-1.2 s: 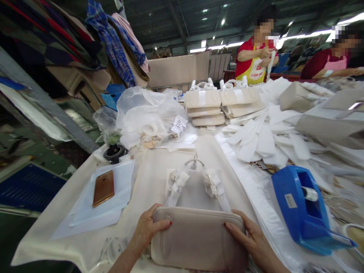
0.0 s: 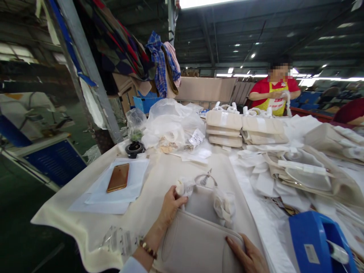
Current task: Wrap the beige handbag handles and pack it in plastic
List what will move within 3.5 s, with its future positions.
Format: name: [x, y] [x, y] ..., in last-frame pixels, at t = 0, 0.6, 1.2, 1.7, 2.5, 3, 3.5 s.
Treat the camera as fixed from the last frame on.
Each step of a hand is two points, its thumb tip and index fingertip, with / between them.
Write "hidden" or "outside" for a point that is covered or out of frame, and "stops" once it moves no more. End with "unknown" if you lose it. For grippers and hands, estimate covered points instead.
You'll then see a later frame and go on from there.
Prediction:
beige handbag: [202, 231] [201, 229] [200, 233] [199, 229] [209, 200] [207, 205] [205, 210]
left hand: [187, 197]/[184, 192] [190, 192]/[186, 186] [210, 218]/[206, 221] [205, 213]/[203, 218] [204, 186]/[209, 187] unknown
right hand: [229, 237]/[227, 238] [230, 237]/[227, 238] [226, 221]/[235, 210] [220, 206]/[227, 200] unknown

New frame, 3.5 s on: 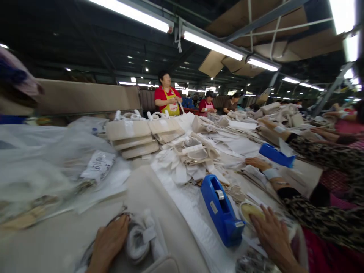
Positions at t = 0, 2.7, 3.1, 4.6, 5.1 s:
beige handbag: [142, 250] outside outside outside outside
translucent plastic wrapping strip: hidden [183, 214] [174, 212] hidden hidden
left hand: [119, 224]/[126, 221] [128, 228]/[125, 224] [125, 222]/[129, 224] [100, 232]/[113, 226] [131, 216]/[134, 219]
right hand: [258, 223]/[250, 217] [170, 204]/[173, 203] [171, 215]/[174, 219] unknown

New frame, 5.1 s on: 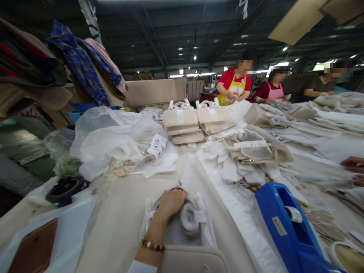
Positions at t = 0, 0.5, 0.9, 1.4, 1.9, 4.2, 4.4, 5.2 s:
beige handbag: [185, 246] [188, 243] [188, 230] [184, 237] [178, 242] [178, 265] stops
translucent plastic wrapping strip: hidden [181, 175] [176, 184] [179, 183] [172, 187] [169, 229] [171, 230] outside
left hand: [181, 195]/[183, 198] [182, 197]/[184, 198] [182, 197]/[185, 199] [177, 191]/[183, 191] [165, 185]/[165, 180] [159, 183]/[162, 182] [160, 183]/[162, 181] [172, 247]/[181, 240]

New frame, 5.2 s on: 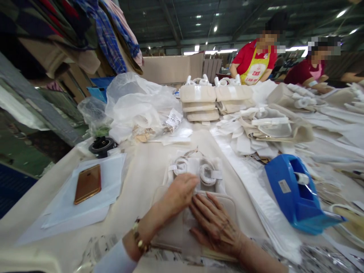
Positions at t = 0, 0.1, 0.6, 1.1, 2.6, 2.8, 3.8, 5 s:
translucent plastic wrapping strip: [192, 205] [194, 204] [196, 218] [204, 211] [201, 229] [201, 230] [201, 232] [201, 222]
left hand: [194, 183]/[200, 181] [188, 204]/[199, 197] [189, 265]/[193, 206] [198, 244]/[198, 196] [200, 223]/[200, 200] [200, 228]/[200, 199] [202, 237]/[200, 190] [193, 226]/[201, 196]
right hand: [196, 227]/[190, 207] [196, 229]/[190, 209] [230, 257]/[222, 231] [248, 244]/[231, 229] outside outside outside [207, 218]/[204, 221]

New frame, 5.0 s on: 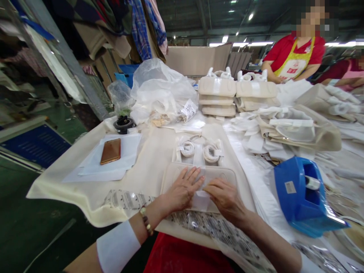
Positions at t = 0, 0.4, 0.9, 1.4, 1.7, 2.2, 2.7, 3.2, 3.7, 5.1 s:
translucent plastic wrapping strip: [200, 196] [199, 182] [200, 182] [199, 177] [199, 174] stops
left hand: [192, 201]/[203, 179] [197, 204]/[202, 183] [190, 205]/[199, 199] [199, 200]/[197, 203] [201, 196]/[204, 185] [198, 193]/[204, 185] [201, 197]/[204, 185] [200, 196]/[204, 185] [199, 198]/[203, 185] [199, 191]/[202, 185]
right hand: [206, 191]/[202, 195] [200, 178]/[201, 185] [202, 175]/[203, 184] [200, 175]/[202, 183] [203, 172]/[203, 177] [328, 196]/[326, 196] [344, 202]/[339, 210] [334, 239]/[326, 246] [244, 212]/[249, 226] [235, 178]/[232, 200]

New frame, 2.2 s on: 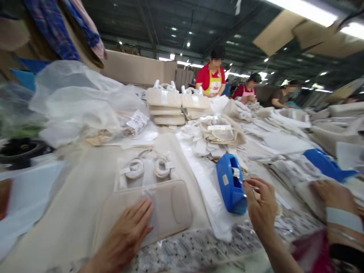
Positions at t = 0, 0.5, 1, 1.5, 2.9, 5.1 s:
right hand: [242, 184]/[242, 183] [251, 185]/[250, 191] [251, 215]/[250, 221] [192, 225]/[197, 239] [150, 216]/[165, 232] unknown

